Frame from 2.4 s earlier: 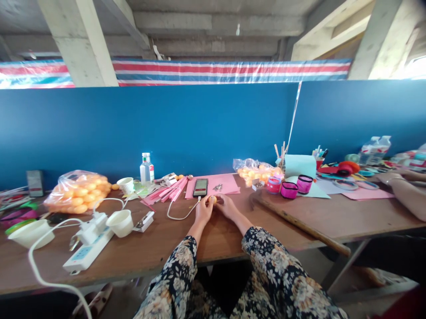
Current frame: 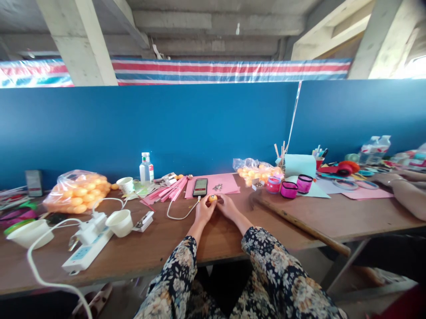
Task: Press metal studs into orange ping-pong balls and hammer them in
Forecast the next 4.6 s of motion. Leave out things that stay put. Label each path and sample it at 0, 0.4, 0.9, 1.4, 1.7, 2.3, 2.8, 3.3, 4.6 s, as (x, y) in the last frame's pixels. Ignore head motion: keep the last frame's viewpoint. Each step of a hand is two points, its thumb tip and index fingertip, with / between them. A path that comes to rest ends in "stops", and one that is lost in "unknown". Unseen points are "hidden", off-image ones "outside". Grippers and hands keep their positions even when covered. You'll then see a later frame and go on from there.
small metal stud: hidden hidden hidden hidden hidden hidden hidden (219, 187) (215, 198)
right hand: (216, 203)/(213, 196) (215, 204)/(213, 196) (214, 203)/(213, 196) (215, 204)/(213, 197) (216, 204)/(213, 196) (226, 189)/(223, 187) (223, 189)/(222, 190) (220, 190)/(219, 189) (215, 199)/(214, 201)

